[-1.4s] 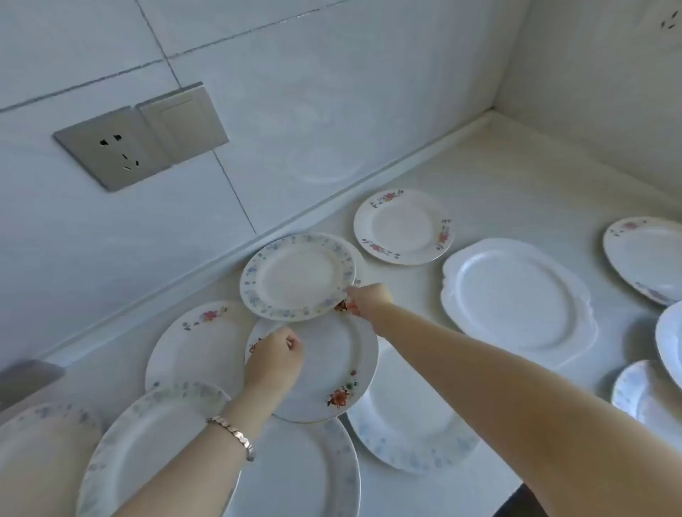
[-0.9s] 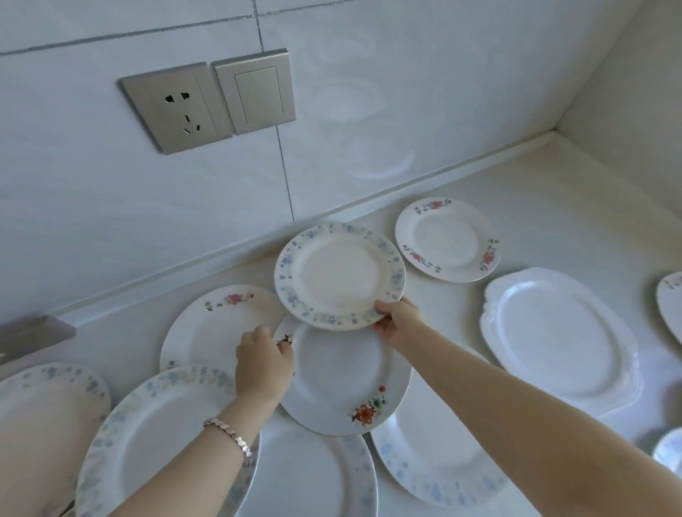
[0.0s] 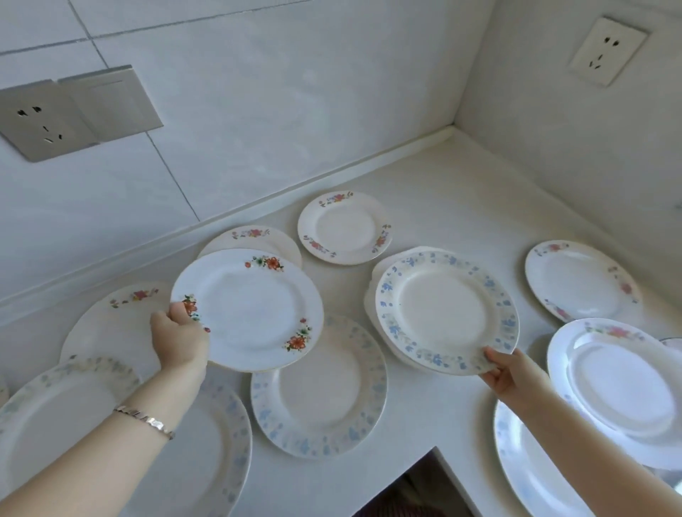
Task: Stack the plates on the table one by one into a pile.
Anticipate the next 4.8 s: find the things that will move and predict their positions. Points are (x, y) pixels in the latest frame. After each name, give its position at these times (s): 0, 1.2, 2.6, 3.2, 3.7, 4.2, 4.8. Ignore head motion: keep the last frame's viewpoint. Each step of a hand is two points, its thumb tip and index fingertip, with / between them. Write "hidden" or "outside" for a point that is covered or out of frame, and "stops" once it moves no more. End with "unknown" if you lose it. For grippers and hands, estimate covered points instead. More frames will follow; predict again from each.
orange-flower plate with gold edge: (247, 309) (385, 265) (449, 301) (448, 297) (452, 309) (461, 315) (461, 315)
blue-flower rimmed plate: (320, 386) (320, 386) (320, 386) (320, 386) (320, 386) (325, 384) (364, 344)
left hand: (174, 305)/(189, 319) (313, 259)/(328, 276) (392, 280)/(378, 291) (387, 284)/(375, 289) (388, 295)/(371, 306) (305, 322)/(296, 318) (312, 305)/(311, 325)
right hand: (482, 354)/(482, 337) (477, 328)/(493, 344) (499, 312)/(498, 323) (490, 312)/(489, 310) (490, 326)/(491, 335) (397, 382)/(407, 398) (425, 322)/(419, 321)

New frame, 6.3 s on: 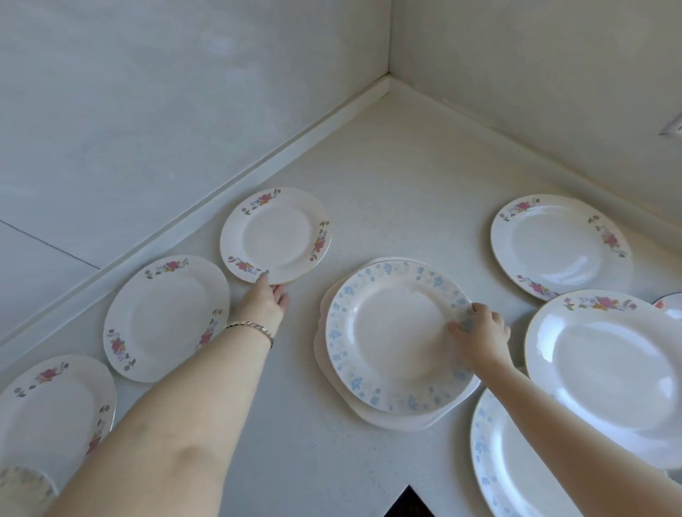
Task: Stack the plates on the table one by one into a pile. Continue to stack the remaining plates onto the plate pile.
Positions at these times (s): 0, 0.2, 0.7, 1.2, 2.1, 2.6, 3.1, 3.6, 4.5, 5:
pink-flower plate: (276, 235) (276, 235) (369, 277) (415, 349) (416, 332) (416, 332) hidden hidden hidden hidden
pink-flower plate: (166, 317) (166, 317) (166, 317) (166, 317) (166, 317) (172, 324) (394, 336) (405, 339) (421, 306) (421, 306)
green-leaf rimmed plate: (21, 496) (21, 496) (21, 496) (21, 496) (21, 496) (21, 496) (21, 496) (21, 496) (21, 496) outside
left hand: (270, 272)/(277, 272) (273, 275)/(261, 266) (310, 312)/(318, 301) (349, 358)/(343, 361) (186, 368)/(188, 371) (157, 373)/(151, 366) (312, 370)/(313, 369) (340, 373)/(332, 377) (118, 503)/(135, 511) outside
right hand: (454, 322)/(472, 303) (455, 322)/(472, 305) (462, 273)/(458, 268) (465, 369)/(490, 342) (355, 354)/(354, 341) (248, 352)/(256, 353) (442, 343)/(464, 315) (458, 346)/(475, 321) (241, 483)/(240, 444) outside

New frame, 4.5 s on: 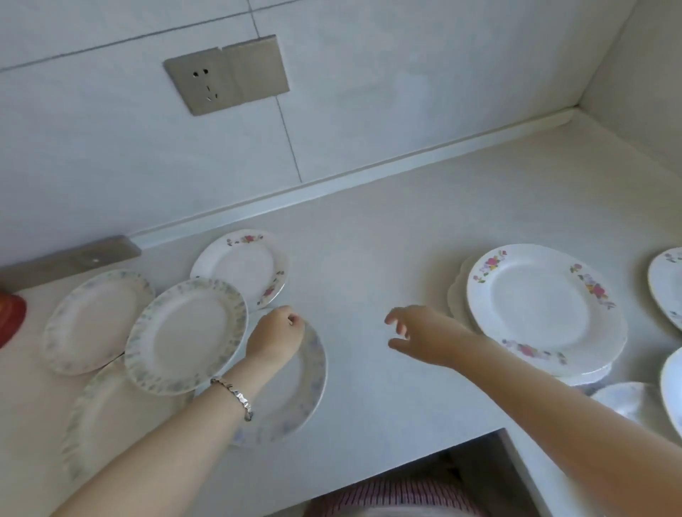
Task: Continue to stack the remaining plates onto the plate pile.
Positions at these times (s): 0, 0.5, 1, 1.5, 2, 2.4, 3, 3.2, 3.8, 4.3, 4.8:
green-leaf rimmed plate: (186, 336) (187, 338) (247, 299) (333, 305) (500, 308) (591, 325) (572, 313) (573, 307) (573, 307) (573, 307) hidden
blue-flower rimmed plate: (266, 378) (266, 378) (266, 378) (252, 377) (322, 317) (423, 270) (434, 255) (435, 250) (477, 274) (552, 328) (535, 315)
left hand: (292, 322)/(297, 334) (121, 369)/(131, 383) (169, 344)/(170, 353) (225, 332)/(204, 333) (274, 278)/(267, 295) (357, 256)/(365, 268) (373, 239)/(382, 249) (376, 233)/(383, 243) (416, 246)/(422, 254) (492, 275)/(468, 283) (479, 266)/(458, 265)
right hand: (388, 339)/(385, 321) (211, 356)/(215, 354) (288, 326)/(285, 321) (375, 347)/(373, 339) (551, 360)/(553, 352) (628, 371)/(631, 364) (599, 356)/(596, 368) (588, 338)/(620, 337) (610, 309)/(607, 307) (626, 332)/(626, 337) (605, 321)/(620, 323)

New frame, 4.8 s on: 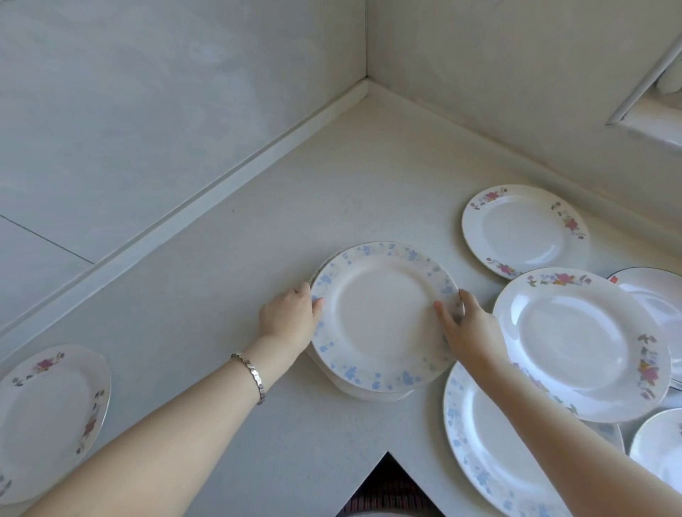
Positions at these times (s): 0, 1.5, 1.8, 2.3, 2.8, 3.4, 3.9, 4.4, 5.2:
blue-flower rimmed plate: (386, 316) (350, 290) (350, 290) (350, 290) (350, 290) (350, 290) (350, 290) hidden hidden
pink-flower plate: (45, 421) (45, 421) (51, 415) (54, 456) (120, 481) (355, 383) (422, 319) (390, 308) (340, 276)
green-leaf rimmed plate: outside outside outside outside outside (110, 474) (237, 360) (259, 327) (398, 313)
left hand: (316, 291)/(300, 294) outside outside outside outside (21, 444)/outside (135, 379)/(149, 422) (154, 335)/(162, 379) (315, 292)/(307, 321)
right hand: (440, 300)/(455, 291) (70, 495)/(104, 469) (42, 466)/(73, 448) (91, 487)/(80, 487) outside/(162, 504) (415, 428)/(416, 432) (478, 349)/(483, 355) (440, 332)/(462, 325) (448, 308)/(467, 313)

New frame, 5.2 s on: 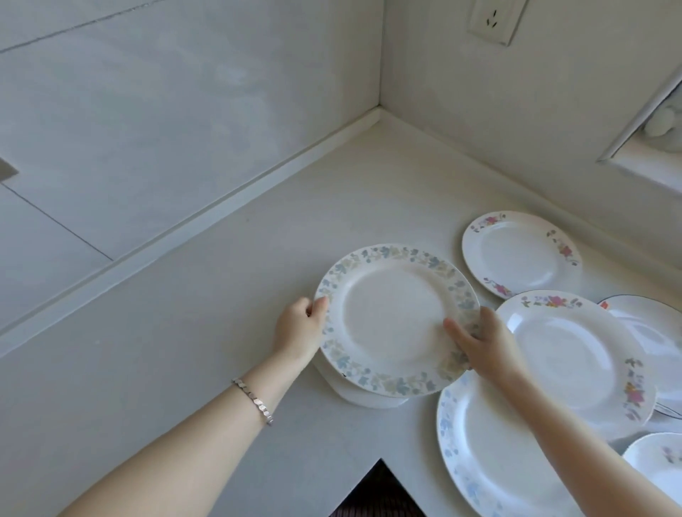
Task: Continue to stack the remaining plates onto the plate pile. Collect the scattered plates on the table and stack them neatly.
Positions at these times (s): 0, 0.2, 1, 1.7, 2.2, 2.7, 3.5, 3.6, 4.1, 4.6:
pink-flower plate: (345, 283) (333, 273) hidden hidden hidden hidden hidden hidden hidden hidden
green-leaf rimmed plate: (397, 320) (399, 324) (383, 320) (390, 311) (390, 311) (390, 311) (390, 311) (390, 311) (390, 311) hidden
blue-flower rimmed plate: outside outside outside outside outside outside (230, 389) (279, 376) (386, 334) (380, 320)
left hand: (321, 295)/(313, 321) (329, 301)/(315, 326) (312, 297)/(312, 292) (216, 386)/(224, 381) outside outside (119, 426)/(123, 418) (182, 400)/(185, 397) (323, 334)/(305, 343) (323, 309)/(310, 312)
right hand: (445, 319)/(462, 325) (444, 324)/(461, 330) (425, 304)/(451, 285) (298, 352)/(288, 343) (20, 490)/(23, 491) (34, 496)/outside (296, 386)/(297, 368) (349, 374)/(350, 357) (459, 335)/(454, 321) (449, 325)/(458, 307)

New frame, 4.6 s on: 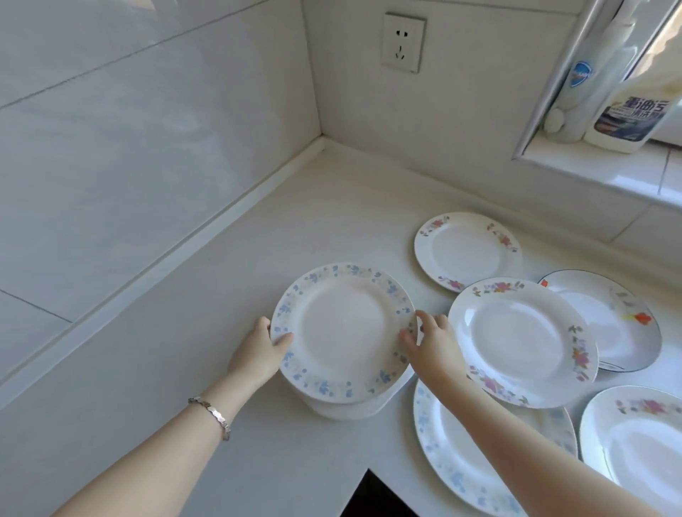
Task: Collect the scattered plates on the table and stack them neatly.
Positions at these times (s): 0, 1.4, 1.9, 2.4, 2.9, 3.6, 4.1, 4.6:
blue-flower rimmed plate: (343, 333) (339, 375) (339, 375) hidden hidden hidden hidden hidden
pink-flower plate: (523, 341) (396, 296) (358, 339) (341, 328) (341, 328) (341, 330) hidden hidden
blue-flower rimmed plate: (490, 439) (490, 439) (490, 439) (490, 439) (489, 436) (516, 313) (372, 326) (345, 335)
left hand: (288, 333)/(277, 338) (323, 271)/(327, 296) (306, 327)/(286, 339) (289, 319)/(262, 316) (302, 323)/(286, 308) (295, 313)/(267, 299) (311, 305)/(295, 313) (291, 313)/(271, 305)
right hand: (406, 326)/(413, 308) (452, 327)/(447, 314) (409, 351)/(415, 359) (393, 333)/(420, 360) (496, 382)/(515, 376) (546, 265)/(555, 260) (423, 304)/(437, 299) (391, 316)/(412, 310)

